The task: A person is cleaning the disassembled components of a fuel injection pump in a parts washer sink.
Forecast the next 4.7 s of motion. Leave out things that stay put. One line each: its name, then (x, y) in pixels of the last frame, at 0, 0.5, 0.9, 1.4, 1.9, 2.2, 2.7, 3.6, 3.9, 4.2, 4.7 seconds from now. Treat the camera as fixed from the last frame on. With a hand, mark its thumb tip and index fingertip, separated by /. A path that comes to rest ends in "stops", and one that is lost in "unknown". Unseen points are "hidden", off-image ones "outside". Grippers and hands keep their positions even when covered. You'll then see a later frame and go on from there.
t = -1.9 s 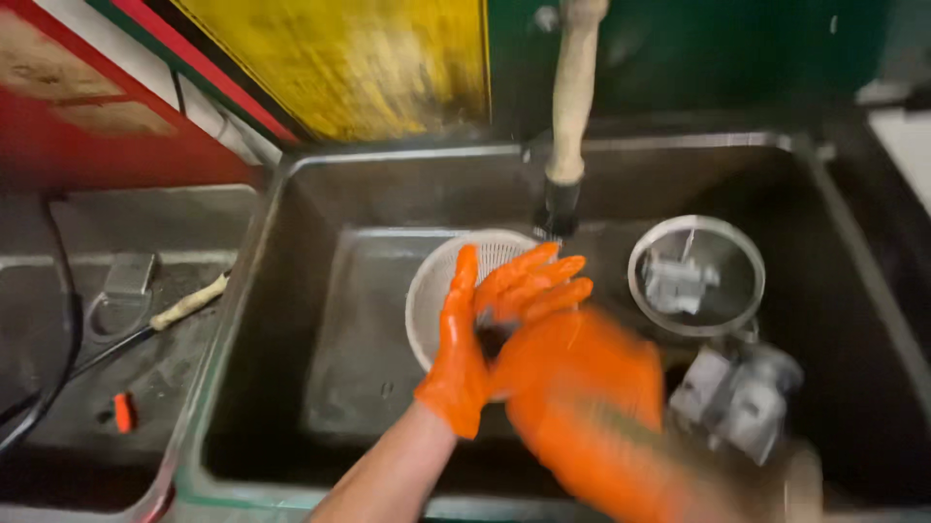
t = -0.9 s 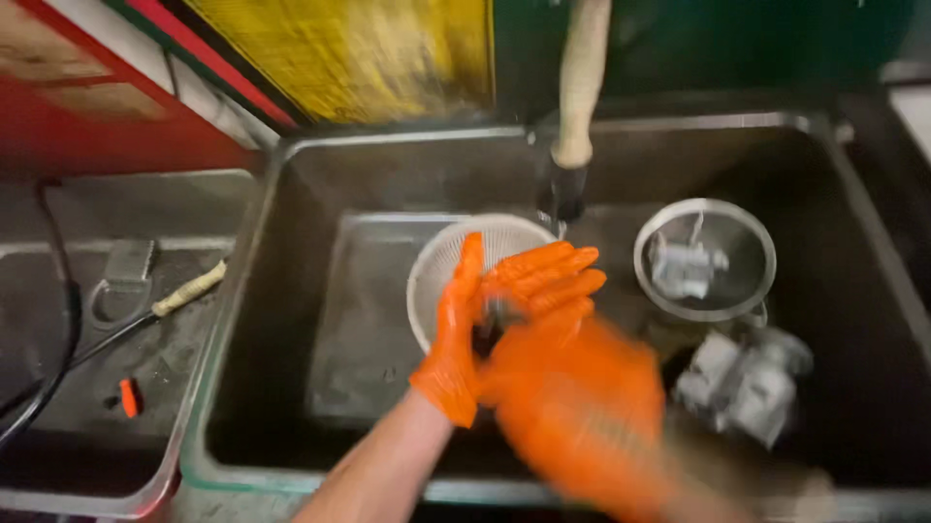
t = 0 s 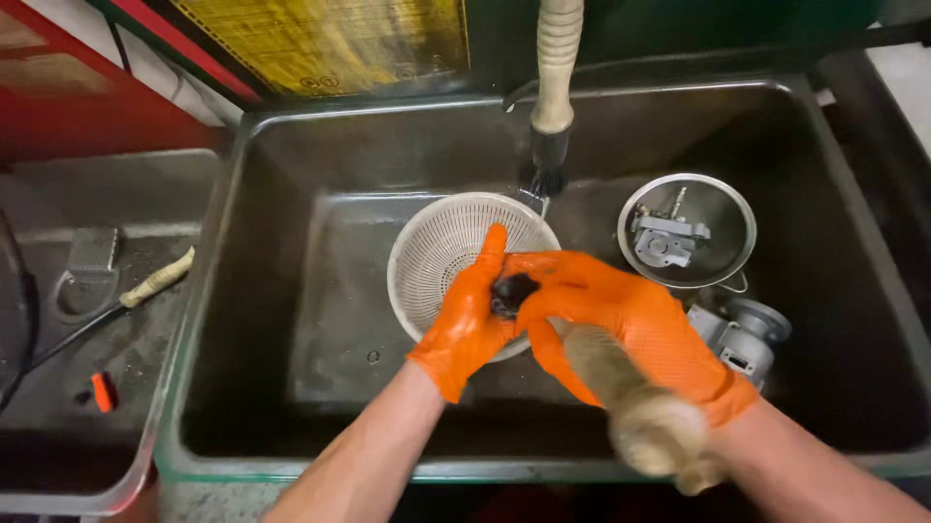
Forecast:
wooden-handled brush with red ferrule: (611, 378) (659, 430) (801, 331) (660, 410) (628, 380) (612, 380) (612, 380) (612, 380) (605, 384) (587, 379) (668, 298)
handful of small metal parts: (500, 305) (494, 300) (506, 294) (529, 225) (548, 210) (535, 223) hidden hidden hidden hidden hidden
brass fitting: hidden hidden hidden hidden hidden hidden hidden hidden (520, 278) (526, 238) (548, 208)
left hand: (491, 223)/(561, 250) (501, 227)/(560, 234) (511, 228)/(571, 237) (547, 187)/(568, 187) (531, 160)/(584, 177) (529, 172)/(561, 177) (557, 181)/(563, 177) (503, 315)/(498, 296) (522, 288)/(519, 278) (534, 248)/(534, 245) (545, 215)/(553, 205)
right hand: (600, 344)/(518, 330) (540, 320)/(517, 319) (684, 300)/(668, 282) (641, 415)/(635, 414) (621, 400)/(632, 394) (595, 296)/(602, 299) (546, 190)/(550, 181) (678, 209)/(684, 218) (645, 385)/(650, 378) (626, 394)/(618, 387) (687, 341)/(684, 324)

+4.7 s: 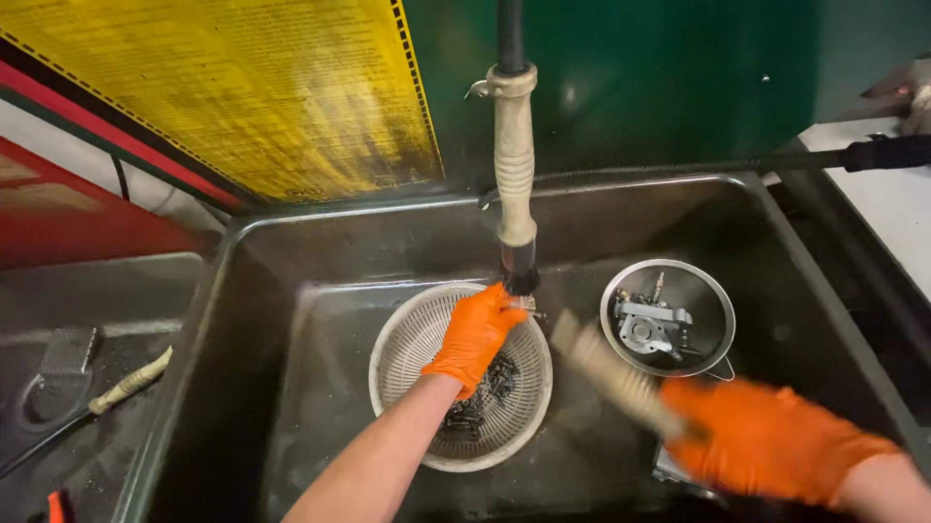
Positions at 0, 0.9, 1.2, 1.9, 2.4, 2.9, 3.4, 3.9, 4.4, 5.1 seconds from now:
wooden-handled brush with red ferrule: (647, 402) (698, 357) (745, 369) (740, 415) (726, 450) (785, 430) (778, 476) (838, 473) (785, 499) (681, 435)
brass fitting: (524, 305) (568, 359) (565, 372) (549, 395) (563, 393) (581, 428) (561, 417) (552, 423) (559, 437) (523, 373)
left hand: (521, 312)/(528, 302) (566, 364)/(574, 350) (559, 376)/(564, 361) (542, 400)/(548, 380) (558, 401)/(566, 391) (563, 430)/(576, 412) (562, 430)/(571, 399) (560, 431)/(566, 410) (553, 435)/(561, 411) (527, 380)/(534, 367)
right hand: (672, 450)/(668, 427) (620, 361)/(621, 345) (624, 381)/(623, 366) (622, 399)/(622, 377) (623, 422)/(625, 396) (661, 414)/(657, 397) (679, 461)/(668, 434) (748, 455)/(699, 416) (664, 501)/(649, 459) (633, 457)/(624, 445)

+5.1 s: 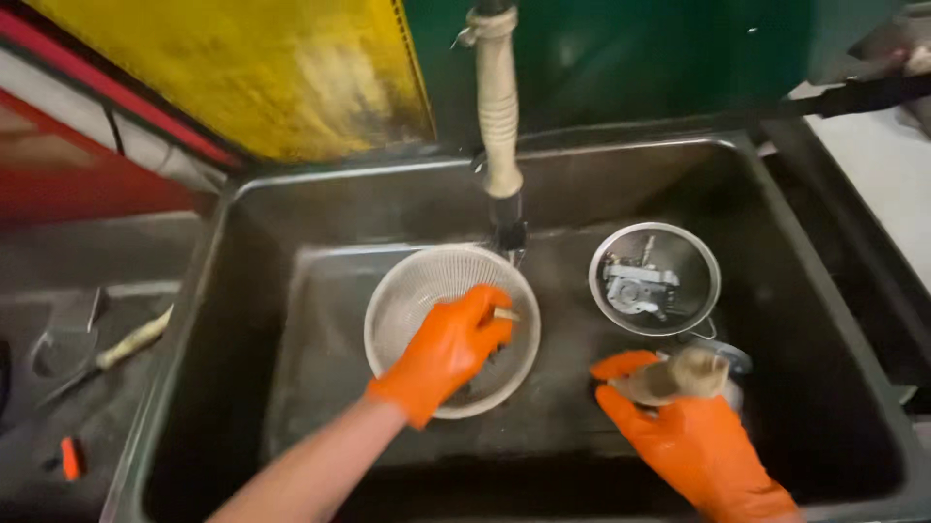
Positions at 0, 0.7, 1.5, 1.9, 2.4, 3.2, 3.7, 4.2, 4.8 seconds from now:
wooden-handled brush with red ferrule: (658, 382) (548, 369) (548, 369) (548, 369) (548, 369) (550, 393) (677, 323) (621, 373) (656, 369)
brass fitting: (505, 314) (518, 260) (514, 261) (511, 261) (567, 273) (676, 295) stops
left hand: (510, 325)/(518, 314) (520, 266)/(520, 262) (414, 370)/(435, 361) (408, 428)/(424, 394) (428, 357)/(429, 364) (444, 324)/(461, 317) (489, 322)/(498, 283) (496, 353)/(500, 278) (509, 367)/(528, 308)
right hand: (607, 394)/(600, 385) (527, 278)/(533, 249) (519, 254)/(501, 265) (517, 258)/(497, 268) (547, 238)/(533, 253) (527, 385)/(553, 400) (588, 333)/(599, 311) (530, 355)/(516, 322) (584, 366)/(570, 341)

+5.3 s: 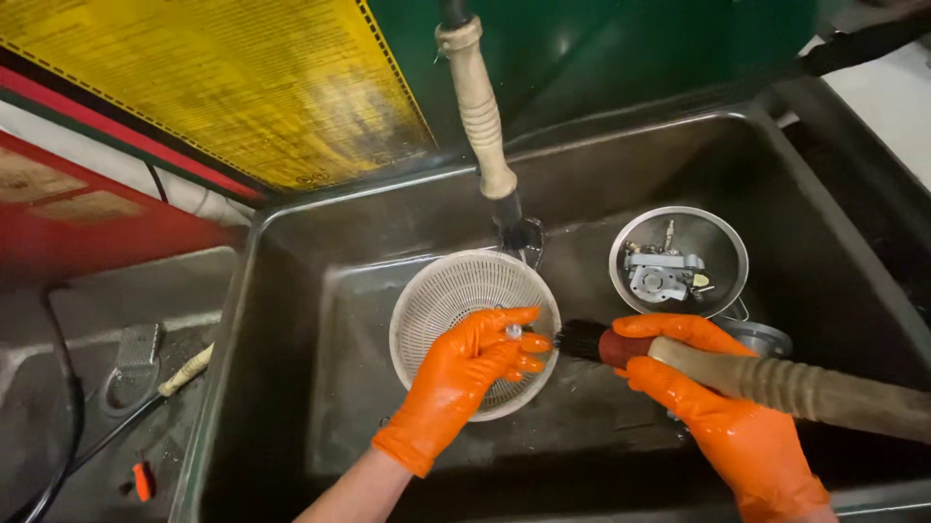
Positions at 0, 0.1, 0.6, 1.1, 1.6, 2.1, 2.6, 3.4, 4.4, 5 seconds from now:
wooden-handled brush with red ferrule: (742, 378) (754, 384) (712, 430) (737, 444) (744, 426) (730, 426) (669, 379) (781, 458) (815, 455) (798, 430)
small silver metal pin: (515, 333) (519, 337) (523, 344) (523, 333) (525, 340) (538, 334) (525, 335) (529, 248) (655, 229) hidden
left hand: (517, 335)/(536, 316) (520, 340)/(538, 328) (524, 350)/(526, 356) (505, 353)/(539, 293) (503, 366)/(509, 363) (528, 363)/(525, 373) (507, 359)/(501, 359) (530, 263)/(528, 255) (661, 246)/(652, 227) (490, 378)/(497, 344)
right hand: (625, 361)/(613, 330) (633, 367)/(617, 332) (599, 379)/(585, 349) (624, 399)/(608, 349) (612, 377)/(586, 342) (602, 376)/(589, 343) (588, 374)/(572, 345) (671, 404)/(649, 379) (701, 423)/(695, 389) (709, 418)/(705, 377)

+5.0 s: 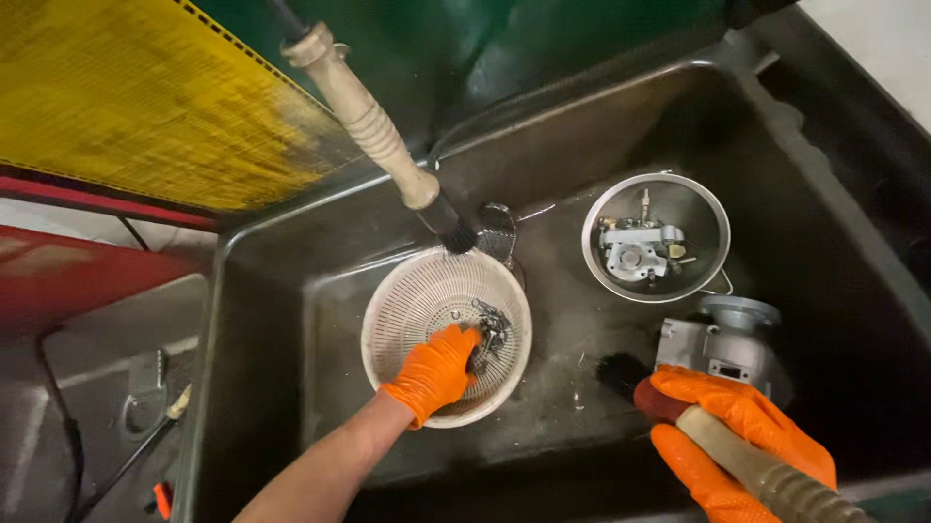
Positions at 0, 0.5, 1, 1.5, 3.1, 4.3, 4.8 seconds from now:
wooden-handled brush with red ferrule: (735, 458) (733, 457) (734, 459) (733, 456) outside outside outside
flat gray metal plate with holes: hidden (448, 369) hidden hidden (452, 414) hidden hidden
left hand: (472, 378)/(477, 342) (444, 352)/(453, 341) (446, 367)/(455, 335) (458, 371)/(446, 347) (441, 362)/(461, 362) (411, 396)/(454, 364) (431, 395)/(476, 386)
right hand: (659, 432)/(654, 386) (654, 431)/(651, 384) (654, 433)/(648, 381) (652, 434)/(647, 383) (432, 504)/(412, 480) (444, 510)/(427, 482) outside/(441, 500)

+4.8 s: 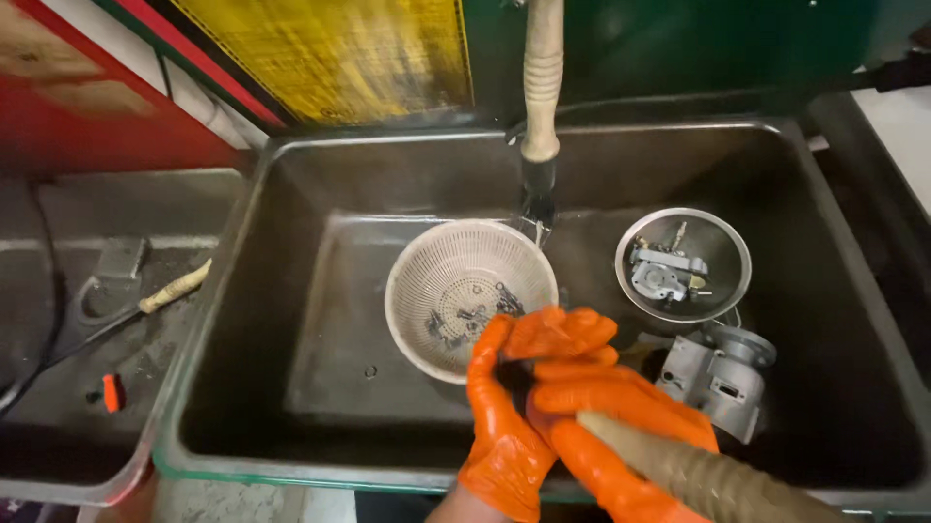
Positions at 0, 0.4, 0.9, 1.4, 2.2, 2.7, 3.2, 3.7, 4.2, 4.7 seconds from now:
wooden-handled brush with red ferrule: (647, 461) (624, 463) (678, 434) (699, 437) (684, 418) (655, 467) (655, 421) (705, 405) (720, 412) (712, 429)
flat gray metal plate with holes: hidden (524, 391) (527, 395) (553, 372) (566, 350) (524, 420) (518, 402) (519, 289) (530, 246) hidden
left hand: (504, 322)/(554, 322) (506, 319)/(557, 333) (535, 351)/(573, 287) (552, 336)/(593, 296) (559, 339)/(576, 286) (538, 408)/(570, 310) (534, 416)/(566, 302) (529, 283)/(554, 241) (527, 197)/(565, 193) (543, 212)/(555, 225)
right hand: (549, 416)/(548, 392) (538, 427)/(538, 411) (605, 398)/(589, 382) (617, 390)/(607, 368) (601, 385)/(592, 374) (634, 381)/(609, 360) (587, 400)/(569, 381) (627, 373)/(608, 354) (661, 403)/(654, 379) (688, 395)/(658, 378)

